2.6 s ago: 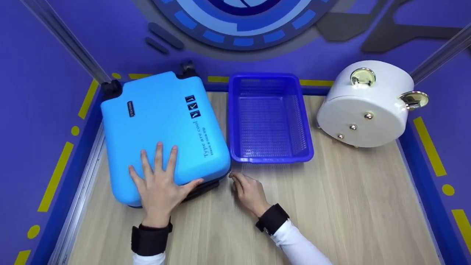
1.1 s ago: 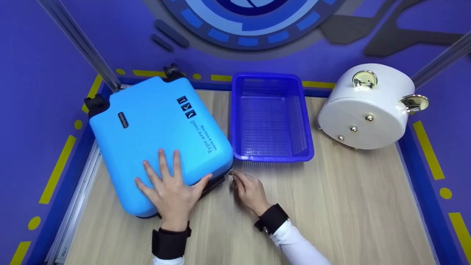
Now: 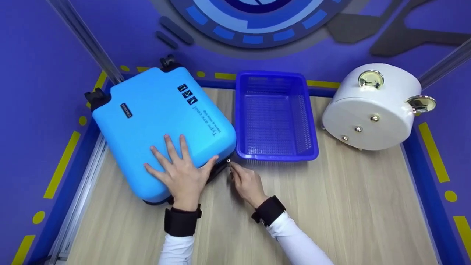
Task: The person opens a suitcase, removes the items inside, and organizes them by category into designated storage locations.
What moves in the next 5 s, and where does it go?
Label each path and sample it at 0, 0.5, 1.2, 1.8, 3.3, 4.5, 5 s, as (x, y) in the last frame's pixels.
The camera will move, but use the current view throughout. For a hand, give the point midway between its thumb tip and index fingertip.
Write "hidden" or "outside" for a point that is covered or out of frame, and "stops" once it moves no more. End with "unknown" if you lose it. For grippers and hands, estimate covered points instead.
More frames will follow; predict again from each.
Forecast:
light blue wheeled suitcase: (163, 131) (163, 130) (162, 129) (162, 121) (163, 121) (163, 119) (163, 115)
left hand: (203, 150) (188, 162) (181, 165) (186, 157) (186, 158) (188, 154) (194, 146)
right hand: (233, 169) (233, 169) (233, 169) (235, 164) (228, 157) (221, 168) (217, 171)

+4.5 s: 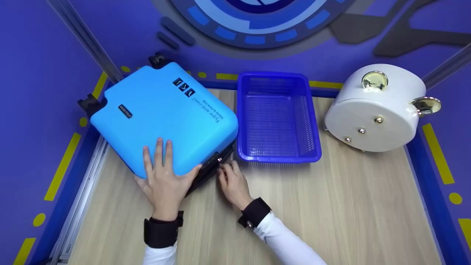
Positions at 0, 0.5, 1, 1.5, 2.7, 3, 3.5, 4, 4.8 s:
light blue wheeled suitcase: (163, 121) (164, 117) (164, 118) (164, 117) (170, 112) (170, 112) (168, 114) stops
left hand: (189, 157) (196, 149) (193, 158) (185, 165) (202, 153) (197, 160) stops
right hand: (223, 170) (218, 174) (219, 173) (221, 172) (220, 176) (222, 176) (225, 172) (225, 169) (224, 180)

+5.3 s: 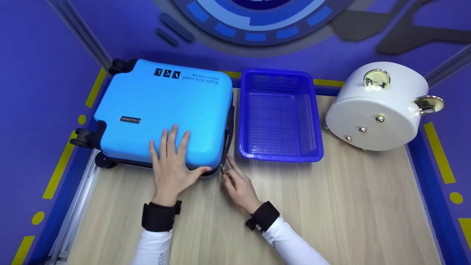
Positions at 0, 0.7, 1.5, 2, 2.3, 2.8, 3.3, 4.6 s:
left hand: (203, 154) (207, 152) (208, 152) (207, 154) (203, 166) (212, 177) (210, 176) (185, 182)
right hand: (226, 179) (228, 180) (214, 186) (217, 185) (228, 167) (206, 153) (202, 154) (201, 155)

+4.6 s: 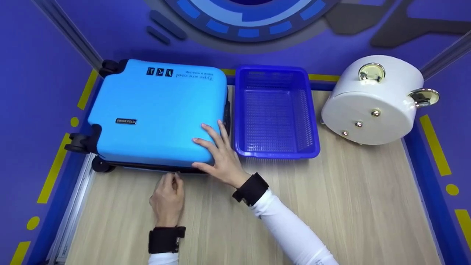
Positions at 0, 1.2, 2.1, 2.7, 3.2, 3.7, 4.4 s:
left hand: (181, 181) (161, 186) (192, 174) (191, 173) (175, 180) (153, 186) (140, 187)
right hand: (196, 154) (199, 153) (221, 127) (200, 136) stops

